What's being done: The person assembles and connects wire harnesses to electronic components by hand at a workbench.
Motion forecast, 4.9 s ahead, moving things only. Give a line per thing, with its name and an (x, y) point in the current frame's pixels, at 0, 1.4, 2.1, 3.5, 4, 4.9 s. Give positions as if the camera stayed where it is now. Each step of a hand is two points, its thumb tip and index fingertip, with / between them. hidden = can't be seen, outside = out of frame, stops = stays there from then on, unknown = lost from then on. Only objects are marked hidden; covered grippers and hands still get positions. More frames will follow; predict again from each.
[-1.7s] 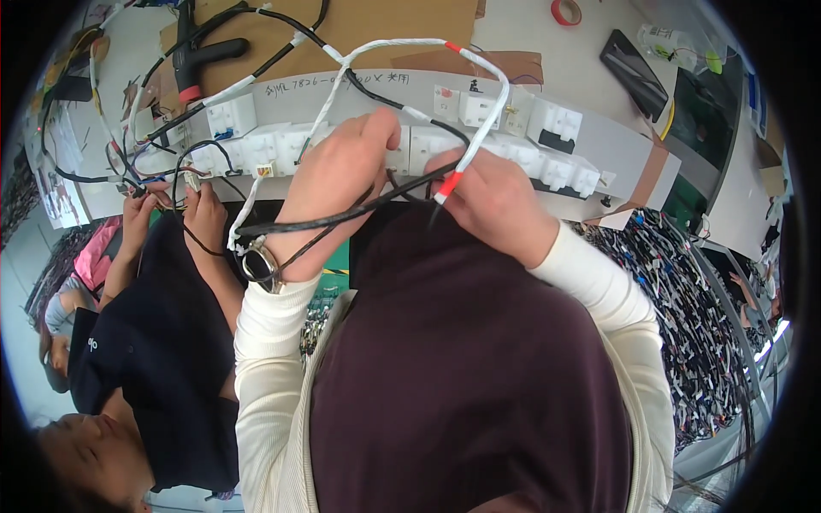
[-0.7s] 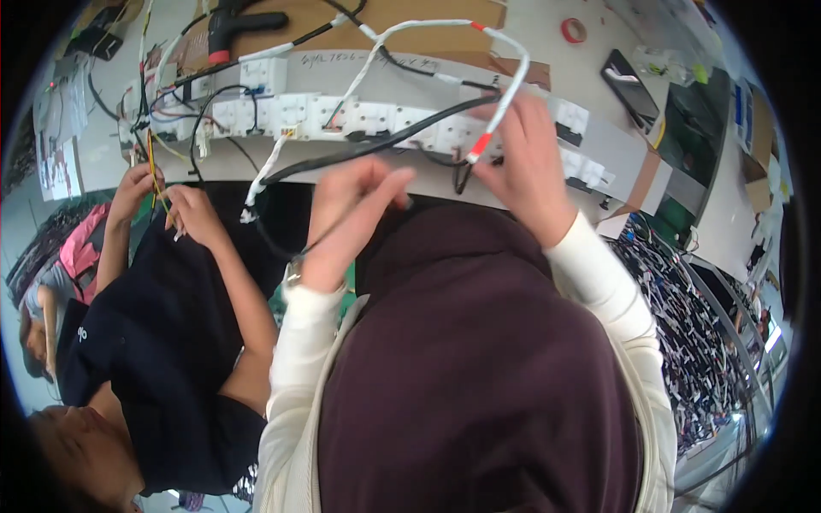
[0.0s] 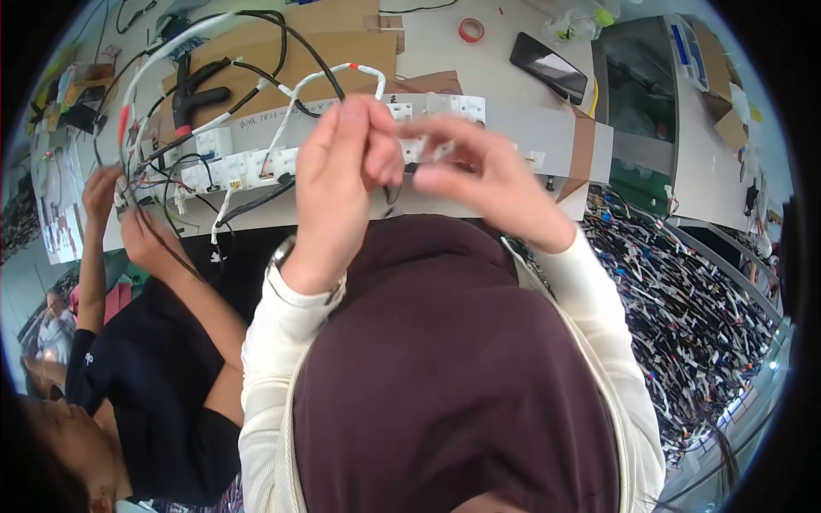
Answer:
left hand: (345, 101)/(389, 123) (391, 143)/(400, 128) (398, 140)/(400, 126) (403, 131)/(408, 106) (393, 112)/(399, 88) (393, 127)/(383, 100)
right hand: (420, 162)/(406, 146) (414, 128)/(418, 119) (410, 119)/(409, 110) (418, 150)/(433, 82) (429, 150)/(431, 109) (403, 113)/(399, 103)

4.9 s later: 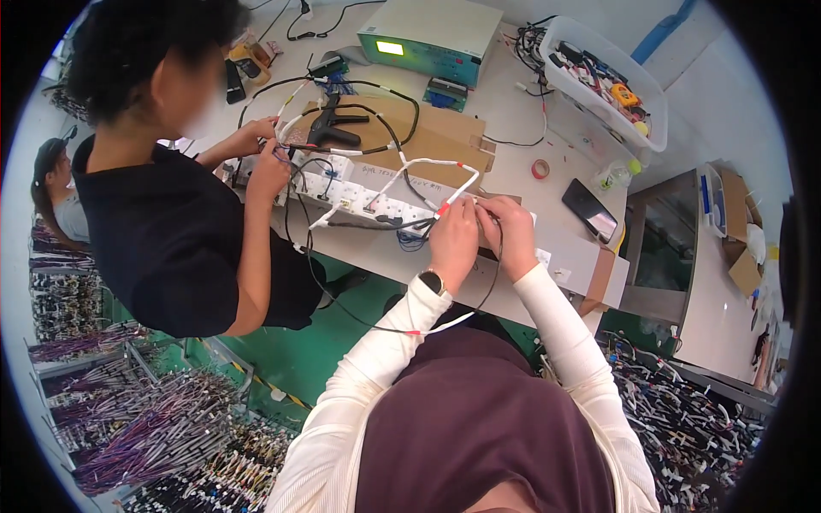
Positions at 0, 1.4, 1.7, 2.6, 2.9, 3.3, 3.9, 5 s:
black and white wire harness with red tape: (405, 164) (405, 164) (422, 176) (423, 176) (419, 173) stops
left hand: (470, 220)/(470, 199) (269, 141)/(265, 140) (312, 172)/(283, 157) (314, 216)/(313, 203) (351, 267)/(346, 243) (360, 227)/(342, 202) (338, 205)/(336, 220) (327, 199)/(331, 215)

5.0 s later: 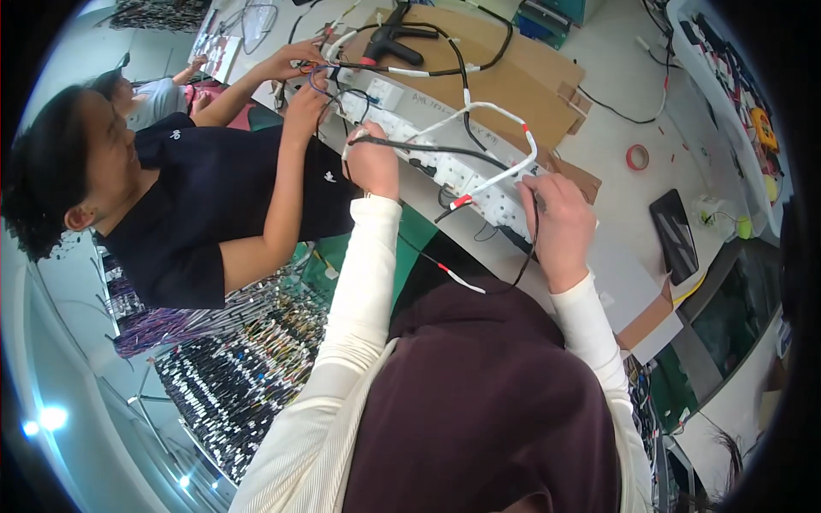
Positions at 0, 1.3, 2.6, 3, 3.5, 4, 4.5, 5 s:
black and white wire harness with red tape: (468, 106) (469, 105) (474, 104) (482, 105) (492, 108) (483, 110) stops
left hand: (368, 121)/(374, 137) (393, 128)/(389, 144) (363, 173)/(360, 184) (381, 116)/(399, 120) (336, 159)/(338, 159) (345, 117)/(359, 127) (347, 113)/(363, 127) (341, 113)/(356, 128)
right hand: (525, 188)/(531, 185) (528, 186)/(536, 183) (546, 186)/(550, 182) (555, 190)/(558, 185) (562, 193)/(564, 186) (568, 202)/(571, 189) (570, 204)/(572, 191) (554, 196)/(559, 187)

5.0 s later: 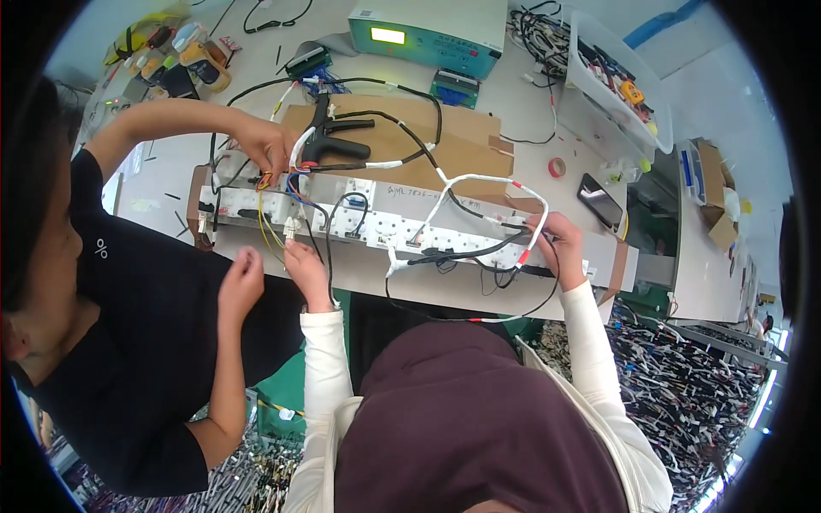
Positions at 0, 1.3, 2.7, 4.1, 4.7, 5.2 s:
left hand: (286, 238)/(306, 251) (316, 250)/(325, 250) (370, 241)/(378, 236) (441, 267)/(433, 259) (447, 270)/(419, 259) (470, 279)/(462, 256)

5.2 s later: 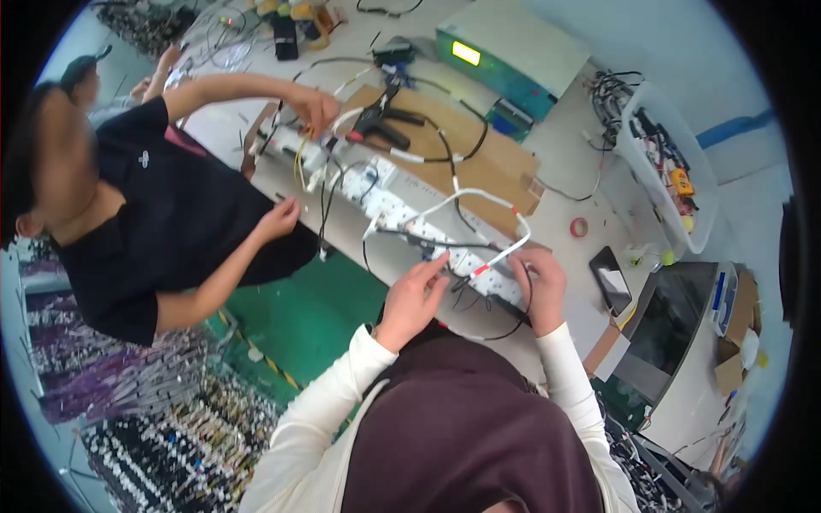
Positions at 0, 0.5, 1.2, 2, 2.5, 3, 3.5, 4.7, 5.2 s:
black and white wire harness with red tape: (458, 194) (461, 190) (472, 196) (459, 198) (461, 192) (431, 208) (427, 182) (444, 181) (431, 177)
left hand: (446, 280)/(448, 257) (448, 290)/(441, 246) (358, 233)/(345, 207) (447, 284)/(450, 274) (447, 257)/(448, 241) (410, 258)/(430, 266) (405, 240)/(392, 203) (362, 184)/(344, 163) (296, 150)/(290, 146)
right hand: (518, 260)/(522, 255) (517, 258)/(523, 256) (528, 270)/(531, 265) (568, 341)/(595, 334) (488, 336)/(498, 323) (462, 245)/(444, 249) (460, 270)/(455, 270) (516, 270)/(512, 263) (468, 320)/(503, 272)

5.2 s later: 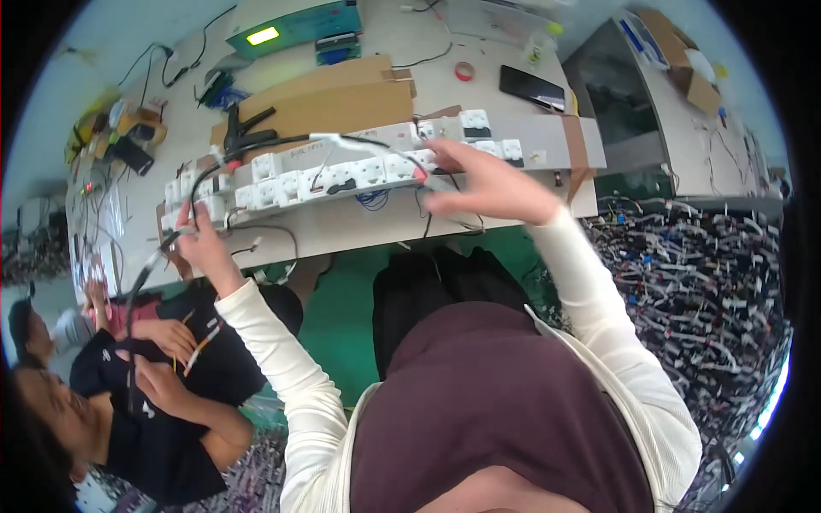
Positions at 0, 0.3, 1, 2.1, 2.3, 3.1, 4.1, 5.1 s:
black and white wire harness with red tape: (314, 137) (244, 208) (301, 376) (389, 312) (377, 339) (463, 442) (585, 321) (649, 342)
left hand: (195, 210)/(191, 212) (218, 299)/(224, 304) (282, 369)/(267, 371) (360, 239)/(321, 208) (354, 242)/(346, 233) (518, 456)/(523, 447) (606, 306)/(619, 298) (588, 282)/(588, 280)
right hand: (431, 202)/(428, 145) (383, 159)/(418, 101) (304, 221)/(326, 194) (314, 162)/(318, 154) (317, 169)/(321, 160) (554, 181)/(557, 184) (583, 386)/(584, 377) (676, 442)/(658, 444)

